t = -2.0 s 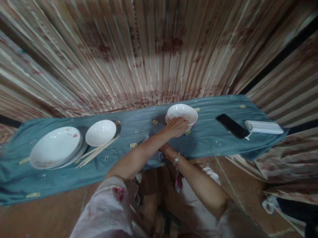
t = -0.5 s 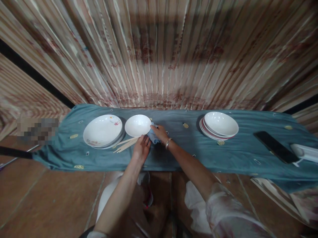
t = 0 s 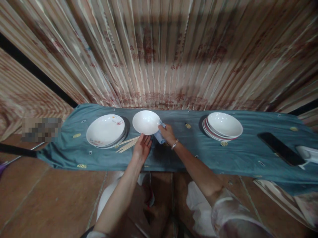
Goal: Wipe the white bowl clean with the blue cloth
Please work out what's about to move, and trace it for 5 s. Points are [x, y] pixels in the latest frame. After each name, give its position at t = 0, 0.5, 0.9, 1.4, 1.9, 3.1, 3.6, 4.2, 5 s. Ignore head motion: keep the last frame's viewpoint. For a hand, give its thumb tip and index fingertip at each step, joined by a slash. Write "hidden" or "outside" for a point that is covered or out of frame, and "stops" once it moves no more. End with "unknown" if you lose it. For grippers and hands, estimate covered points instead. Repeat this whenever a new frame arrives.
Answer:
white bowl with red flower pattern: [147, 123] [158, 130] [170, 135] [174, 133] [174, 134] [176, 134] [179, 136] [183, 140] [181, 137]
blue cloth: [160, 136] [176, 142] [183, 125] [166, 137] [177, 136] [176, 137] [172, 132] [171, 132] [169, 129]
left hand: [143, 133]/[145, 134] [153, 135]/[153, 131] [166, 138]/[165, 137] [169, 137]/[168, 137] [172, 138]/[166, 131] [173, 136]/[169, 131] [173, 135]/[171, 131] [177, 139]/[175, 135] [174, 137]/[172, 134]
right hand: [158, 126]/[159, 130] [173, 131]/[175, 137] [179, 131]/[180, 120] [169, 142]/[161, 139] [181, 138]/[177, 137] [179, 139]/[178, 142] [175, 133]/[171, 126] [176, 133]/[170, 125] [173, 132]/[169, 126]

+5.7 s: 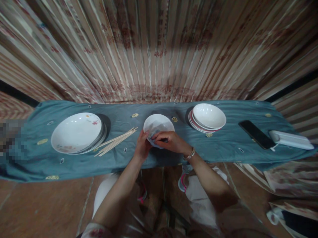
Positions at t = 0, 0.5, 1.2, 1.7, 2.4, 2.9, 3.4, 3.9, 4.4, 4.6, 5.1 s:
white bowl with red flower pattern: [159, 128] [158, 130] [161, 129] [161, 130] [161, 128] [159, 129] [160, 133] [165, 131] [161, 128] [159, 129] [158, 129]
blue cloth: [156, 136] [168, 124] [155, 133] [162, 137] [155, 139] [160, 129] [164, 120] [151, 129] [155, 143] [160, 140] [164, 135]
right hand: [155, 143]/[155, 145] [165, 133]/[163, 134] [155, 137]/[148, 134] [164, 137]/[161, 138] [155, 138]/[150, 138] [164, 138]/[164, 141] [162, 128]/[159, 119] [154, 135]/[145, 133] [158, 145]/[155, 150] [161, 144]/[157, 145] [161, 145]/[157, 144]

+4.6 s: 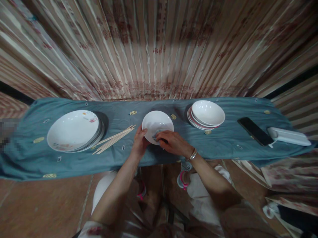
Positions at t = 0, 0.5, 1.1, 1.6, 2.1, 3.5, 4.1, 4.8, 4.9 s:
white bowl with red flower pattern: [158, 126] [156, 126] [165, 137] [169, 139] [165, 132] [161, 139] [165, 137] stops
blue cloth: [158, 138] [163, 132] [178, 136] [182, 127] [178, 114] [160, 132] [167, 122] [169, 122] [171, 122]
left hand: [148, 129]/[147, 123] [143, 126]/[148, 125] [152, 131]/[149, 122] [164, 137]/[163, 138] [160, 131]/[162, 131] [164, 138]/[165, 135] [166, 140]/[169, 133] [169, 140]/[171, 134] [169, 140]/[171, 134]
right hand: [159, 141]/[155, 142] [159, 143]/[156, 141] [169, 142]/[168, 143] [175, 138]/[174, 133] [179, 121]/[174, 115] [164, 133]/[156, 122] [170, 122]/[162, 115] stops

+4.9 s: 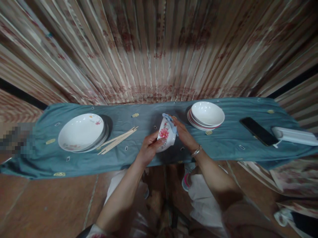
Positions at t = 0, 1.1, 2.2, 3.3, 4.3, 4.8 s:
blue cloth: [171, 123] [172, 123] [173, 124] [168, 121] [175, 126] [175, 136]
left hand: [168, 139]/[171, 134] [168, 140]/[167, 129] [166, 141]/[167, 129] [167, 140]/[167, 130] [168, 143]/[168, 132] [167, 143]/[166, 130]
right hand: [171, 121]/[164, 116] [168, 122]/[163, 125] [169, 120]/[162, 120] [169, 123]/[163, 117] [171, 119]/[164, 119] [167, 120]/[163, 125]

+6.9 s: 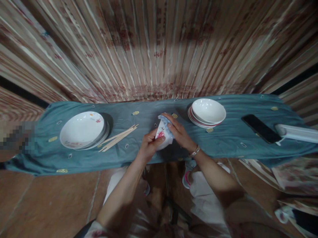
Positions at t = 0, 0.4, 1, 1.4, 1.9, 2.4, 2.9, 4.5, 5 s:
blue cloth: [166, 124] [175, 131] [171, 124] [167, 119] [163, 124] [171, 119] [167, 122] [173, 124] [166, 126]
right hand: [167, 125]/[161, 116] [169, 117]/[162, 122] unknown

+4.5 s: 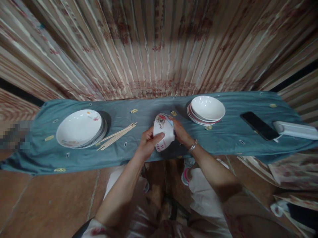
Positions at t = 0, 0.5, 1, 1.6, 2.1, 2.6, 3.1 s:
white bowl with red flower pattern: [163, 132] [162, 134] [162, 128] [151, 122] [151, 124] [149, 124] [148, 124]
blue cloth: [171, 122] [165, 124] [172, 121] [160, 139] [168, 122] [164, 128] [163, 131]
left hand: [167, 134]/[166, 128] [167, 136]/[166, 131] [165, 134]/[165, 127] [156, 127]/[154, 122] [156, 126]/[153, 117] [155, 126]/[152, 116] [153, 126]/[150, 116]
right hand: [168, 117]/[160, 116] [165, 125]/[159, 114] [171, 115]/[162, 116] [161, 123]/[152, 128] [167, 122]/[163, 119] [164, 129]/[158, 120] [163, 128]/[159, 120]

